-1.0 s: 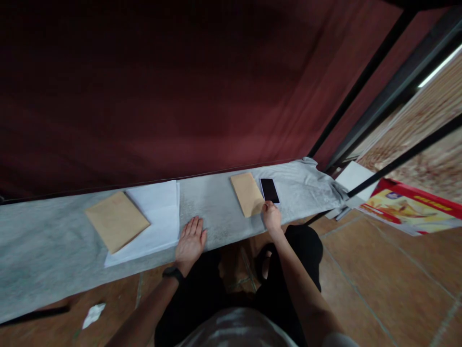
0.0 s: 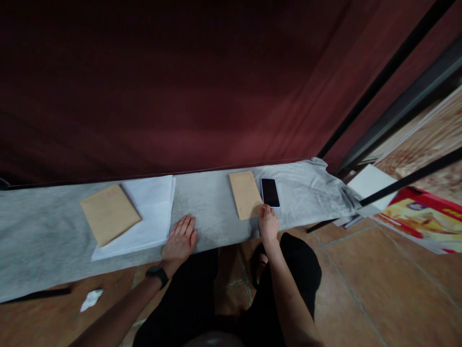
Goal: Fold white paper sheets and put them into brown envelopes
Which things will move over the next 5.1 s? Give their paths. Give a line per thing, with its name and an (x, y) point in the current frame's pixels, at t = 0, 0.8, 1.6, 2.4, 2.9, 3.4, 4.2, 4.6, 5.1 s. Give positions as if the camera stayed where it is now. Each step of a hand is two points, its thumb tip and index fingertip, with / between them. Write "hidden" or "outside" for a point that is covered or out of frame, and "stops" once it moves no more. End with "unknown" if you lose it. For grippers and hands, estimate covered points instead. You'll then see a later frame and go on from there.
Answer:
left hand: (196, 233)/(196, 219) (196, 234)/(196, 220) (217, 231)/(220, 222) (208, 230)/(211, 227) unknown
right hand: (264, 211)/(264, 209) (266, 211)/(266, 208) (261, 208)/(267, 210) (260, 206)/(264, 205) (236, 199)/(243, 186) (186, 203)/(183, 201) (169, 205)/(168, 206) (172, 202)/(171, 207) (173, 203)/(173, 202)

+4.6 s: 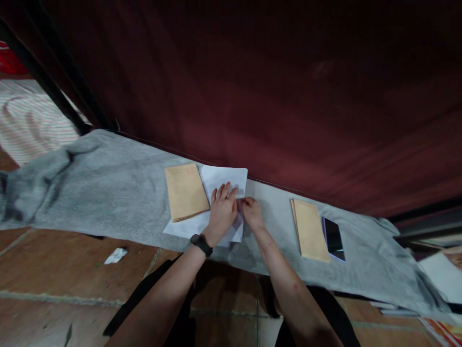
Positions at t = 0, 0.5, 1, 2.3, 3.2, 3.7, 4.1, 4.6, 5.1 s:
white paper sheet: (213, 203) (215, 203) (270, 204) (266, 224) (264, 222) (265, 221) stops
left hand: (233, 200)/(238, 190) (226, 195)/(229, 187) (244, 209)/(250, 202) (264, 227)/(269, 214) (266, 233)/(268, 217) (268, 261)/(275, 239) (271, 259)/(281, 250) (255, 245)/(267, 241) (256, 244)/(267, 237)
right hand: (242, 202)/(238, 206) (242, 204)/(240, 202) (295, 204)/(295, 207) (268, 225)/(267, 213) (277, 226)/(282, 214) (279, 227)/(283, 215) (278, 225)/(282, 214) (273, 226)/(274, 214) (273, 227)/(274, 215)

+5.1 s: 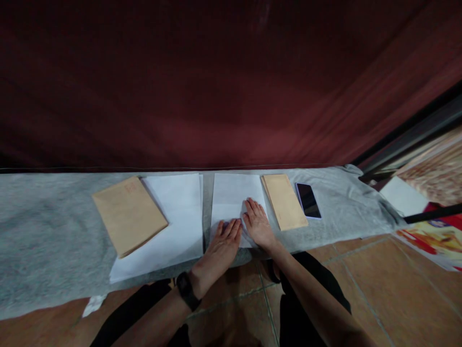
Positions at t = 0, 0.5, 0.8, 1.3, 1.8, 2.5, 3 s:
left hand: (231, 240)/(242, 228) (242, 242)/(246, 225) (242, 239)/(243, 221) (227, 219)/(221, 205) (238, 215)/(240, 198) (228, 201)/(222, 189) (238, 184)/(236, 175)
right hand: (245, 216)/(245, 203) (240, 224)/(236, 210) (240, 224)/(238, 209) (248, 223)/(252, 206) (239, 207)/(236, 197) (244, 198)/(245, 187) (240, 201)/(241, 190)

